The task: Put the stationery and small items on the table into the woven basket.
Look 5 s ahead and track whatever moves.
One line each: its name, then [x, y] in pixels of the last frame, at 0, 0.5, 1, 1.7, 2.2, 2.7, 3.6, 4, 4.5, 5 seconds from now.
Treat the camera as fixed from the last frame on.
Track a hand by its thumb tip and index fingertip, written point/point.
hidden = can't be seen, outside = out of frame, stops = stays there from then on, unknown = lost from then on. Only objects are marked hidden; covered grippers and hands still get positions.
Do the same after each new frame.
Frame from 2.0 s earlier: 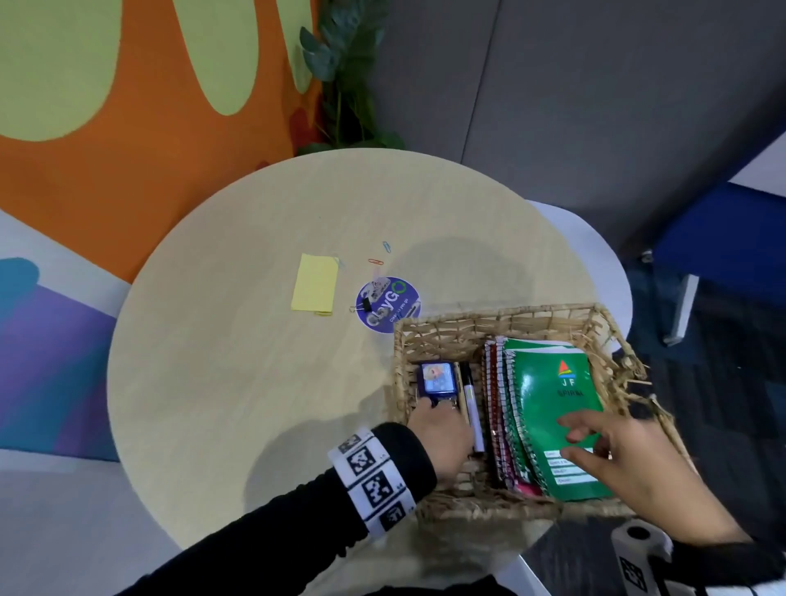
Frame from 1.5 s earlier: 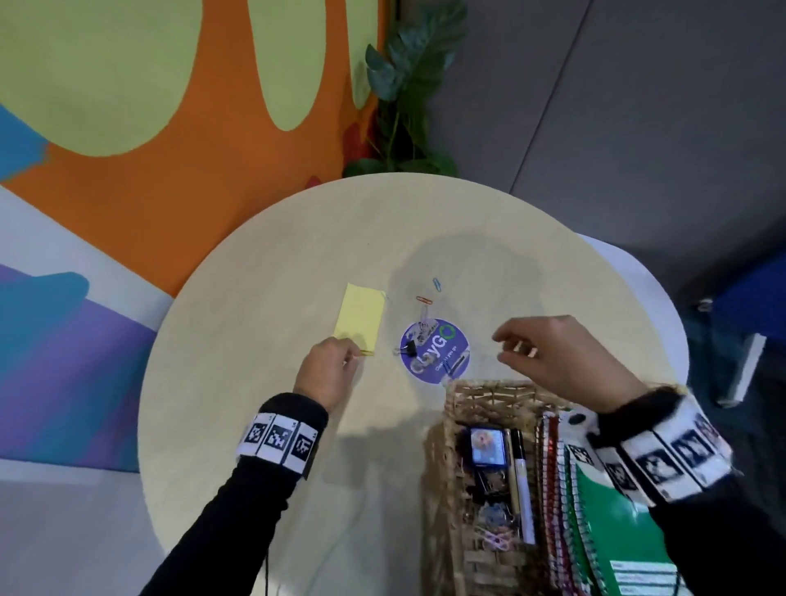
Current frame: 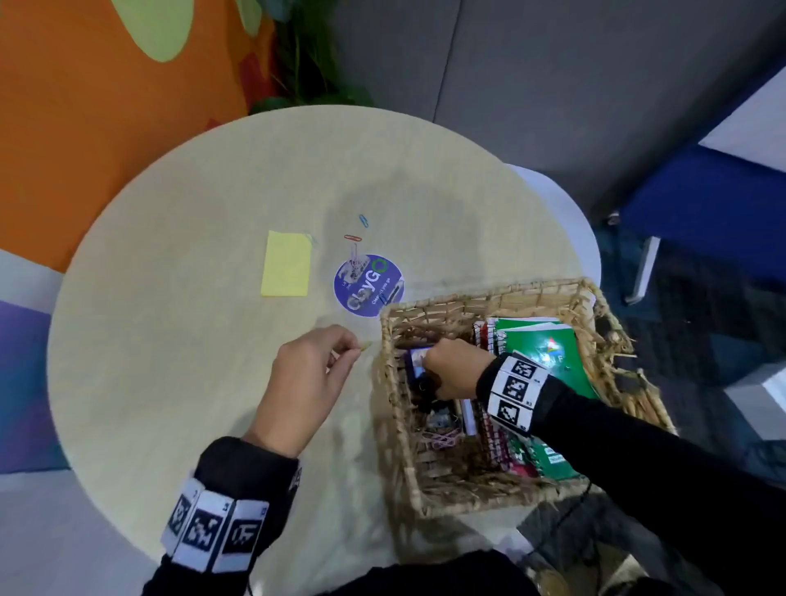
pale blue paper clip: [312, 238] [312, 238] [312, 238] [310, 235] [308, 233] [329, 237] [401, 253] hidden hidden hidden
left hand: [355, 352]/[356, 352] [420, 422]/[432, 426] [435, 461]/[425, 455] [311, 247]/[317, 244] [302, 236]/[305, 229] [311, 245]/[314, 245] [398, 253]/[393, 246] [416, 431]/[441, 439] [448, 413]/[446, 422] [346, 249]/[345, 251]
right hand: [440, 385]/[441, 379] [454, 379]/[462, 371] [533, 423]/[538, 420] [413, 228]/[411, 234] [352, 227]/[356, 233] [370, 206]/[377, 212] [443, 406]/[435, 406] [468, 386]/[468, 385] [532, 429]/[526, 423] [470, 253]/[466, 256]

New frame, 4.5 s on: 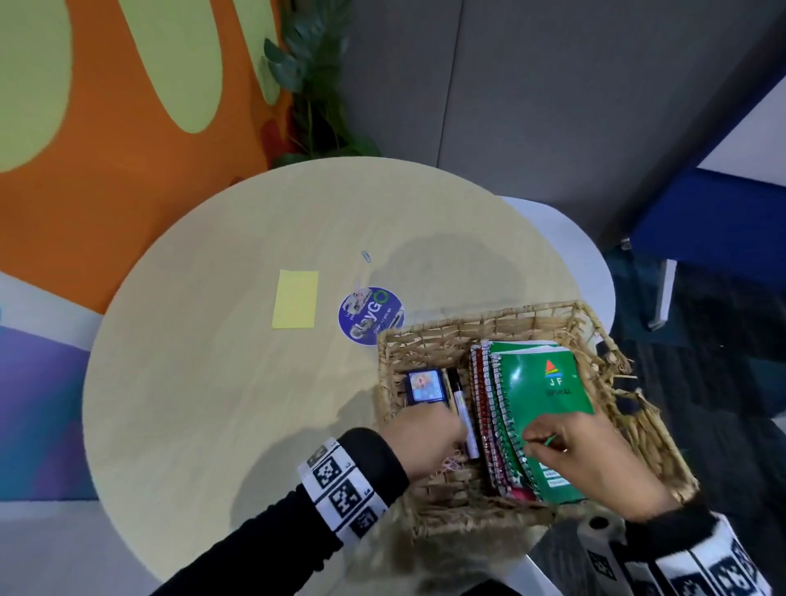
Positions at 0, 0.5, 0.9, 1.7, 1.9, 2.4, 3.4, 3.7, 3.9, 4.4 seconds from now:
pale pink paper clip: [360, 284] [360, 284] [360, 299] [359, 338] [359, 351] [403, 393] hidden hidden hidden hidden
left hand: [440, 433]/[439, 442] [347, 282]/[347, 284] [361, 287]/[353, 288] [360, 370]/[353, 375] [360, 365]/[354, 364] [398, 404]/[392, 402] [419, 370]/[429, 367] [295, 307]/[291, 299] [302, 303]/[267, 300] [310, 304]/[270, 301]
right hand: [521, 447]/[516, 441] [453, 280]/[450, 282] [386, 237]/[387, 246] [374, 250]/[376, 247] [407, 310]/[406, 316] [450, 438]/[442, 435] [498, 392]/[493, 390] [432, 272]/[428, 277] [386, 281]/[383, 289] [384, 321]/[380, 324]

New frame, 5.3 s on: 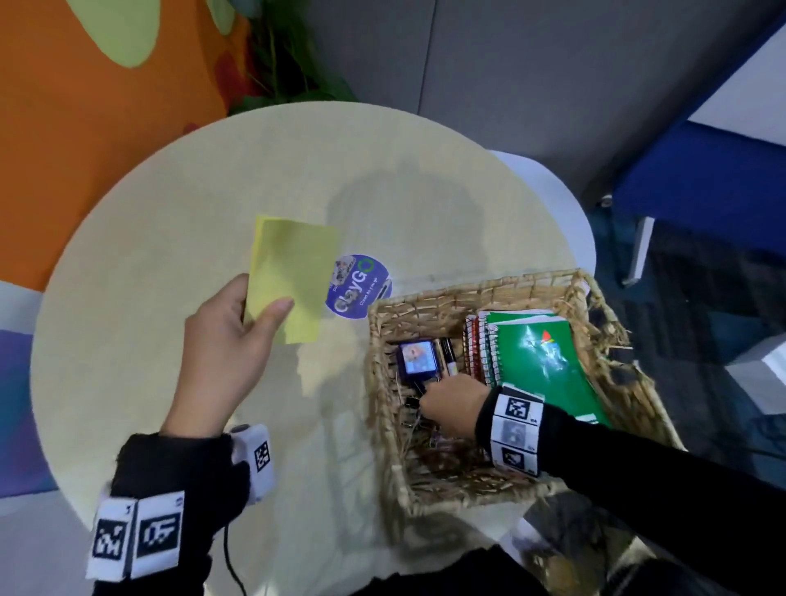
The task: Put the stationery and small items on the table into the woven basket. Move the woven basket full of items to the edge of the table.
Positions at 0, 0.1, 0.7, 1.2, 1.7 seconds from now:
yellow sticky note pad: [292, 278] [341, 285] [458, 337] [448, 356] [448, 356]
woven basket: [510, 387] [510, 387] [510, 387] [501, 381] [499, 370]
left hand: [288, 295]/[282, 293] [323, 300]/[312, 307] [408, 313]/[414, 313] [404, 368]/[358, 344] [389, 403]/[380, 385]
right hand: [444, 411]/[435, 405] [445, 408]/[438, 397] [586, 463]/[583, 453] [646, 429]/[659, 428] [655, 427]/[645, 421]

